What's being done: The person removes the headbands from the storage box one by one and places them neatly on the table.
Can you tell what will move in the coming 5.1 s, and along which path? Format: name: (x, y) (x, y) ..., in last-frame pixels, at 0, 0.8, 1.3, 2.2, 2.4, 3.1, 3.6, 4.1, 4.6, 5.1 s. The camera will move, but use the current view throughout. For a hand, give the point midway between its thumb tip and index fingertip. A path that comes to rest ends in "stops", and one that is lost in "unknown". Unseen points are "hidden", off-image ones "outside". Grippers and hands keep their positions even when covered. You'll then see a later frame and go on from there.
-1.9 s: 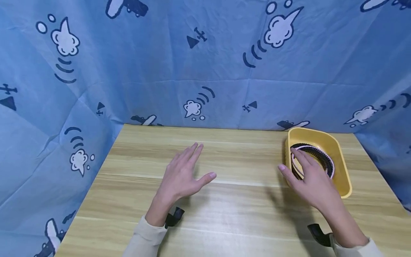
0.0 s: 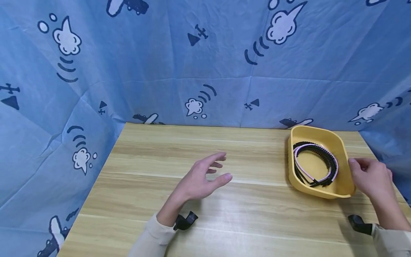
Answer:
yellow plastic storage box: (320, 162) (310, 162) (301, 163) (285, 165) (282, 165) (275, 168) (271, 169) (268, 171) (265, 173) (265, 173)
pink headband with black tips: (315, 163) (306, 163) (296, 163) (280, 166) (278, 166) (271, 168) (268, 170) (265, 171) (262, 174) (262, 173)
left hand: (235, 164) (248, 164) (251, 162) (252, 161) (253, 160) (258, 160) (263, 159) (266, 156) (270, 154) (273, 153)
right hand: (362, 160) (344, 164) (334, 163) (315, 164) (313, 165) (305, 167) (301, 169) (298, 171) (295, 172) (294, 172)

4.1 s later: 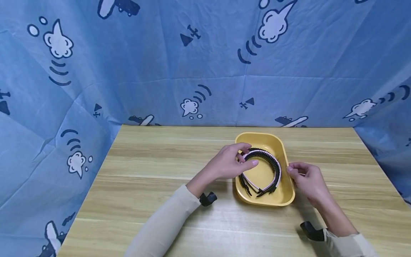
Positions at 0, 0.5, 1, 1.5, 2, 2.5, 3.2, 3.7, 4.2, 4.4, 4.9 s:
left hand: (261, 155) (265, 152) (268, 151) (270, 151) (270, 152) (268, 157) (269, 159) (270, 158) (268, 157) (264, 156) (259, 156)

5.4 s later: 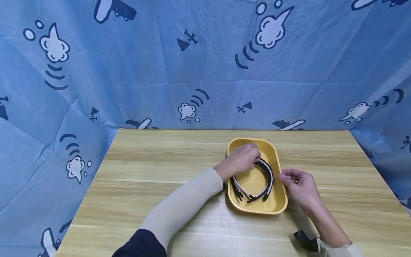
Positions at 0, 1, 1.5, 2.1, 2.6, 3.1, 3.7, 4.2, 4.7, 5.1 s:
pink headband with black tips: (253, 176) (253, 179) (254, 175) (251, 170) (243, 165) (235, 161) (226, 158) (218, 156) (215, 152) (213, 150)
left hand: (257, 161) (265, 161) (267, 156) (266, 150) (258, 145) (250, 143) (239, 140) (231, 138) (228, 134) (226, 133)

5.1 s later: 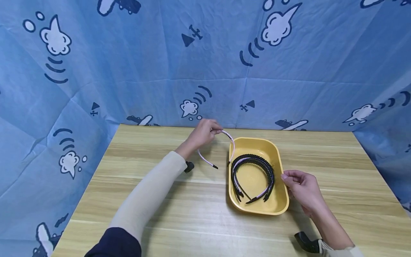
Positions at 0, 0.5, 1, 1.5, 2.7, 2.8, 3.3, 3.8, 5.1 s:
left hand: (229, 130) (225, 131) (225, 135) (225, 137) (226, 138) (226, 138) (227, 138) (227, 138) (239, 134)

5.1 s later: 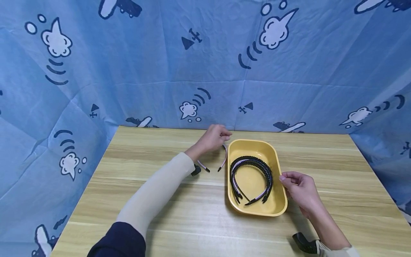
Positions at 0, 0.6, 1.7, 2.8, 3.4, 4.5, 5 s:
left hand: (238, 135) (249, 139) (262, 149) (272, 157) (276, 159) (276, 162) (272, 166)

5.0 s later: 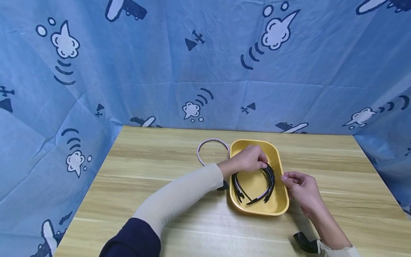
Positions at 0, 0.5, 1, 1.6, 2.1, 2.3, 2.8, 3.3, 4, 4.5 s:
left hand: (273, 166) (270, 166) (267, 169) (260, 168) (259, 165) (260, 166) (267, 165) (268, 165) stops

